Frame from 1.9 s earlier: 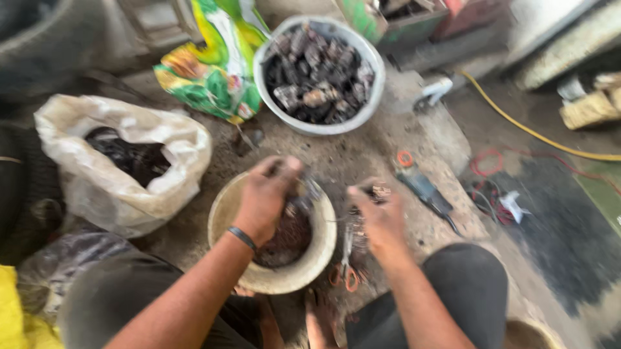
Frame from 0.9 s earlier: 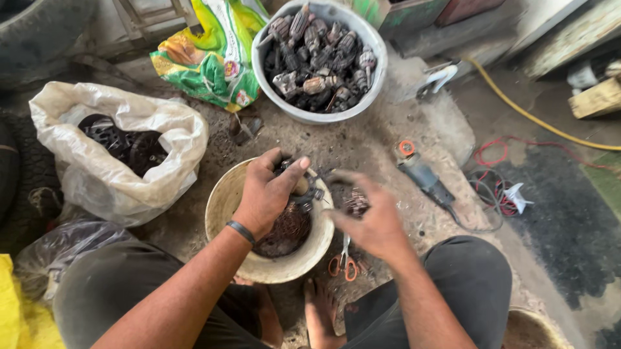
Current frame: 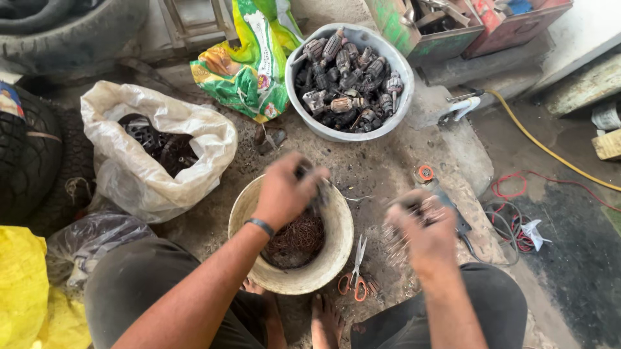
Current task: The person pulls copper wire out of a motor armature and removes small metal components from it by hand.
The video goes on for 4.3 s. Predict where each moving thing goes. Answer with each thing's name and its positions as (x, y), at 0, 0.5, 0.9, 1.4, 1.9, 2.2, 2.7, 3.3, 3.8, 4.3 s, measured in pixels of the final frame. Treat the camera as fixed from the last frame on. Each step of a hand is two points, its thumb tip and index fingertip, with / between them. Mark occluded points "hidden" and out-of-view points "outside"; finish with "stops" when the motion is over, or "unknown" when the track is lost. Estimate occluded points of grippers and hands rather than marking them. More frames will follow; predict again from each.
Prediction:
dark spoked motor armature: (310, 185) (309, 195) (320, 205) (337, 234) (336, 251) (319, 194) (313, 180) (305, 186) (277, 158) (283, 168)
tangled bundle of copper wire: (411, 223) (437, 208) (411, 211) (415, 213) (367, 211) (421, 201) (370, 220) (408, 210) (417, 214) (435, 215)
left hand: (328, 169)/(309, 168) (317, 176)/(299, 177) (335, 195)/(319, 200) (354, 234)/(358, 219) (355, 256)/(352, 242) (324, 170)/(326, 173) (322, 162)/(315, 157) (313, 159)/(307, 167) (286, 135)/(273, 140) (290, 148)/(277, 154)
right hand: (389, 209)/(391, 203) (457, 188)/(455, 182) (398, 196)/(409, 170) (419, 185)/(423, 183) (350, 213)/(364, 170) (393, 187)/(404, 182) (355, 213)/(353, 206) (392, 192)/(397, 185) (404, 199)/(411, 191) (442, 188)/(447, 187)

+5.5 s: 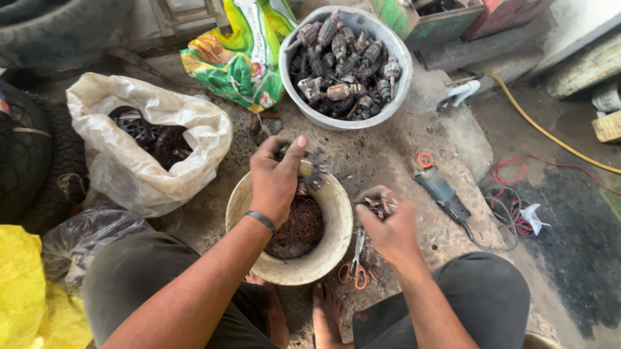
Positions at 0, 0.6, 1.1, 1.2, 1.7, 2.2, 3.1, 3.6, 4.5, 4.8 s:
dark spoked motor armature: (305, 168) (293, 176) (331, 206) (329, 203) (326, 186) (318, 181) (308, 169) (322, 185) (327, 201) (295, 162)
tangled bundle of copper wire: (376, 215) (408, 202) (451, 206) (450, 212) (367, 213) (372, 215) (426, 222) (376, 207) (417, 204) (401, 220)
left hand: (303, 139)/(302, 148) (292, 145)/(296, 146) (345, 201)/(333, 192) (345, 201)/(330, 189) (324, 159)/(327, 167) (331, 167)/(318, 166) (326, 154)/(310, 153) (326, 159)/(322, 168) (341, 182)/(324, 178) (309, 140)/(296, 146)
right hand: (364, 206)/(363, 202) (402, 185)/(411, 177) (470, 179)/(469, 177) (449, 177)/(451, 175) (344, 211)/(343, 190) (352, 207)/(351, 202) (412, 200)/(415, 191) (356, 205)/(364, 191) (400, 187)/(402, 184) (378, 214)/(380, 207)

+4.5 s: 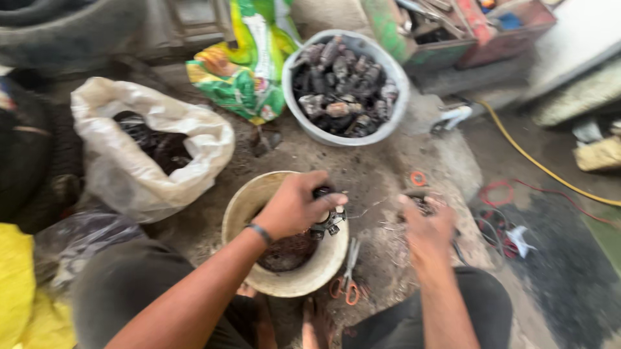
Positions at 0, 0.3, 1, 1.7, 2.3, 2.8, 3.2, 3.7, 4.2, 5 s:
dark spoked motor armature: (327, 211) (297, 172) (283, 167) (324, 206) (330, 202) (326, 195) (320, 203) (336, 221) (333, 202) (324, 203)
tangled bundle of copper wire: (412, 218) (397, 233) (426, 222) (419, 213) (355, 243) (381, 235) (412, 221) (428, 218) (367, 239) (411, 219)
left hand: (341, 194)/(325, 188) (312, 152)/(299, 157) (295, 143)/(286, 149) (339, 194)/(318, 193) (332, 175)/(327, 187) (335, 178)/(322, 179) (331, 174)/(321, 176) (351, 207)/(336, 203) (338, 175)/(330, 188) (338, 186)/(322, 185)
right hand: (396, 201)/(399, 198) (376, 226)/(377, 219) (415, 202)/(424, 196) (392, 202)/(404, 190) (337, 230)/(337, 219) (369, 218)/(368, 217) (404, 201)/(412, 196) (448, 196)/(450, 196) (344, 226)/(346, 204) (393, 208)/(393, 205)

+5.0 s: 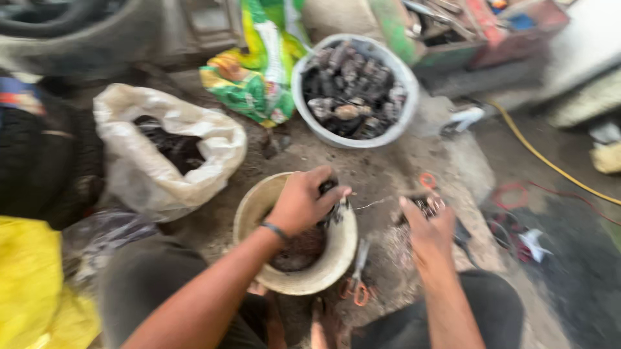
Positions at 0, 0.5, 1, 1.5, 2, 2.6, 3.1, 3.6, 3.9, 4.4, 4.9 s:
dark spoked motor armature: (330, 201) (342, 207) (335, 203) (335, 190) (334, 202) (312, 170) (351, 231) (331, 195) (334, 206) (327, 189) (356, 224)
tangled bundle of copper wire: (417, 219) (435, 216) (421, 223) (387, 232) (394, 232) (400, 228) (430, 228) (381, 229) (388, 232) (393, 231) (395, 233)
left hand: (344, 185)/(329, 183) (355, 190)/(336, 188) (349, 182)/(337, 187) (351, 177)/(334, 178) (346, 184)/(337, 185) (306, 142)/(310, 155) (374, 218)/(352, 215) (338, 166)/(334, 179) (347, 182)/(342, 190) (333, 166)/(323, 174) (374, 208)/(357, 204)
right hand: (400, 208)/(400, 205) (459, 188)/(457, 189) (404, 205)/(409, 194) (372, 219)/(369, 217) (387, 206)/(388, 203) (386, 216)/(387, 214) (447, 196)/(442, 195) (356, 226)/(361, 203) (365, 222)/(365, 217) (375, 225)/(377, 222) (411, 209)/(412, 205)

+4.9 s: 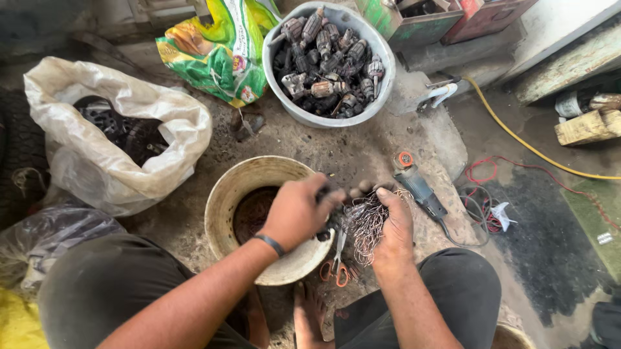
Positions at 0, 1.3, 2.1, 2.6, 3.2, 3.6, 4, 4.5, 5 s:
dark spoked motor armature: (327, 213) (284, 172) (301, 194) (305, 192) (300, 190) (284, 179) (290, 180) (310, 198) (307, 191)
tangled bundle of copper wire: (367, 219) (394, 218) (386, 205) (336, 231) (359, 216) (353, 219) (364, 220) (373, 219) (348, 223)
left hand: (344, 195)/(327, 192) (290, 145)/(280, 156) (316, 173)/(308, 180) (312, 166)/(305, 177) (313, 166)/(307, 174) (286, 143)/(284, 158) (291, 150)/(292, 160) (320, 175)/(306, 185) (296, 156)/(298, 172)
right hand: (382, 193)/(383, 189) (398, 190)/(399, 187) (363, 193)/(368, 181) (311, 218)/(312, 206) (342, 199)/(344, 203) (334, 207)/(335, 211) (353, 198)/(354, 200) (381, 188)/(385, 188) (328, 211)/(330, 200)

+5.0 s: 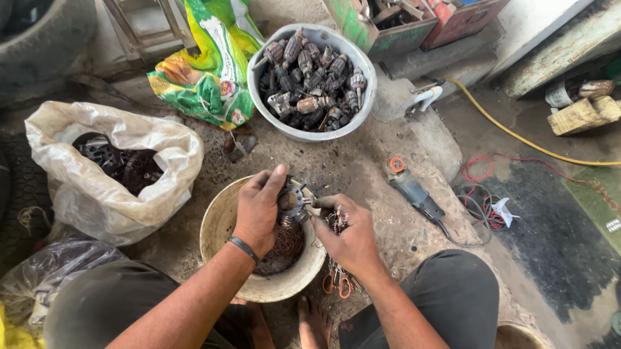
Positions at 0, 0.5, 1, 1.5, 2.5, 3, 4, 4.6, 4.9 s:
dark spoked motor armature: (294, 201) (275, 188) (263, 186) (252, 171) (292, 200) (279, 198) (285, 191) (272, 182) (278, 202)
tangled bundle of copper wire: (337, 229) (344, 228) (379, 220) (385, 224) (357, 213) (357, 221) (348, 231) (372, 226) (383, 212)
left hand: (280, 168)/(284, 183) (268, 152)/(272, 166) (263, 152)/(256, 167) (252, 145)/(241, 156) (300, 177)/(290, 183) (282, 164)/(282, 177) (296, 173)/(283, 175) (262, 147)/(264, 158) (278, 170)/(273, 174)
right hand: (316, 219)/(318, 208) (326, 220)/(325, 220) (354, 217)/(354, 212) (369, 210)/(373, 207) (341, 202)/(341, 201) (344, 222)/(347, 220) (331, 217)/(330, 212) (359, 200)/(362, 198) (379, 184)/(383, 183)

